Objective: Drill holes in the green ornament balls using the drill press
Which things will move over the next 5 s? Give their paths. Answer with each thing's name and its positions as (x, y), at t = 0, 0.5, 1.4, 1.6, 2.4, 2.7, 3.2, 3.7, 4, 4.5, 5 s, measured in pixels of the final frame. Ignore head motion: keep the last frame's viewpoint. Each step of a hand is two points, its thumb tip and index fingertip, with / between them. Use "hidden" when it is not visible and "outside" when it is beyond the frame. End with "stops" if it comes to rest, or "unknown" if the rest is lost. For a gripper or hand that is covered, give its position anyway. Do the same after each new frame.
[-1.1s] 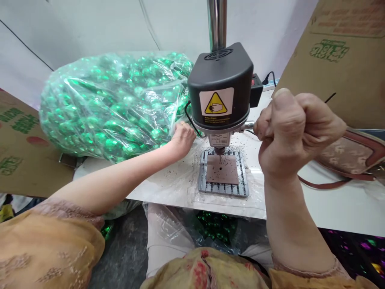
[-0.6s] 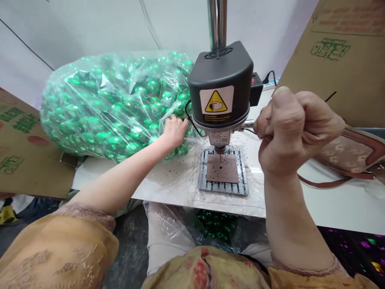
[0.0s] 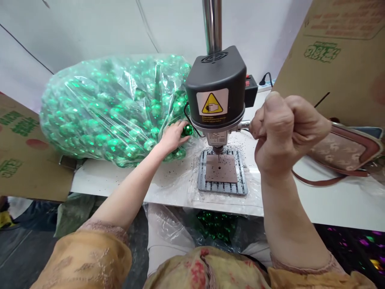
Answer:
shiny green ornament ball: (188, 130) (193, 140) (206, 161) (209, 163) (218, 163) (220, 163) (221, 163) (221, 164) (221, 163) (227, 214) hidden
metal drill press feed lever: (248, 126) (249, 126) (248, 126) (249, 126) (251, 126) (251, 125) (248, 130) (248, 132) (248, 135) (246, 127) (246, 126)
left hand: (189, 135)/(188, 124) (194, 142)/(191, 133) (208, 163)/(202, 153) (211, 165)/(208, 153) (224, 169)/(219, 157) (228, 170)/(218, 156) (228, 170)/(218, 157) (228, 170)/(219, 157) (228, 170)/(218, 157) (234, 226)/(231, 209) (198, 159)/(204, 147)
right hand: (271, 94)/(272, 137) (270, 97)/(271, 137) (269, 104)/(277, 142) (271, 104)/(278, 143) (270, 108)/(276, 144) (269, 110)/(278, 144) (264, 133)/(272, 158) (256, 146)/(276, 166) (252, 150)/(270, 172) (267, 81)/(278, 129) (266, 87)/(277, 132)

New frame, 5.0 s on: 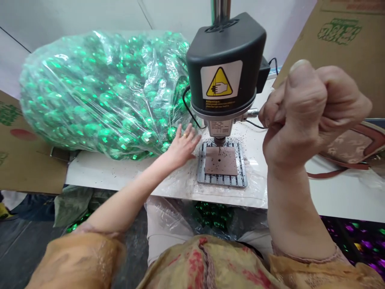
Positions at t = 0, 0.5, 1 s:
left hand: (197, 151)/(203, 139) (187, 148)/(195, 147) (190, 152)/(194, 138)
right hand: (293, 58)/(294, 120) (294, 64)/(296, 121) (292, 75)/(296, 126)

